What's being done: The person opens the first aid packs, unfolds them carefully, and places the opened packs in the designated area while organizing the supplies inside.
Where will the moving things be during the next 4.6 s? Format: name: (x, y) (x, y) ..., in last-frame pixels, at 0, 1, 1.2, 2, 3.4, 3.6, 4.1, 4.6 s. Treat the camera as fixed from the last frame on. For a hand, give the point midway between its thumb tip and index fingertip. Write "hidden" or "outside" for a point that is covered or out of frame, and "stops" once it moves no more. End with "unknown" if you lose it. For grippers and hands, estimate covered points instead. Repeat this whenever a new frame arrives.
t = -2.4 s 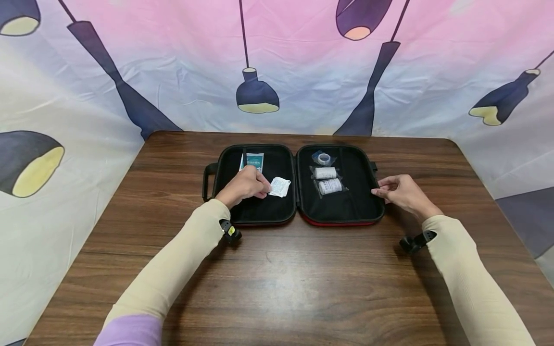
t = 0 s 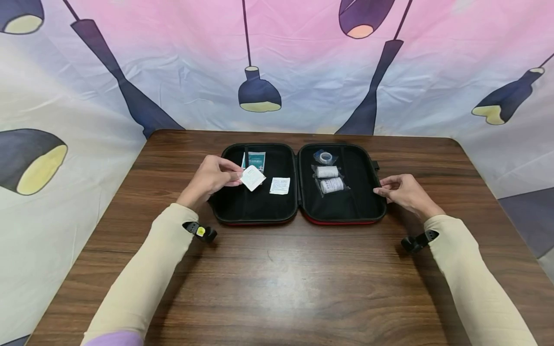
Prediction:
small white square packet: (253, 178) (236, 188) (241, 189) (253, 189) (255, 194) stops
left hand: (234, 174) (218, 184) (223, 185) (233, 183) (267, 181) (269, 181) (271, 184) (272, 185)

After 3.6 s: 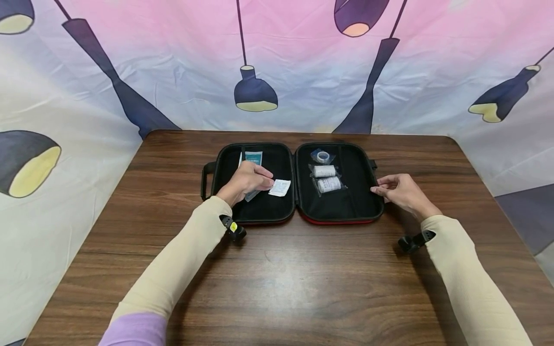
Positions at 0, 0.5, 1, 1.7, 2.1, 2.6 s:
small white square packet: (280, 187) (280, 188) (280, 190) (279, 189) (272, 183) (239, 188)
left hand: (266, 181) (268, 184) (269, 185) (268, 180) (259, 173) (225, 178)

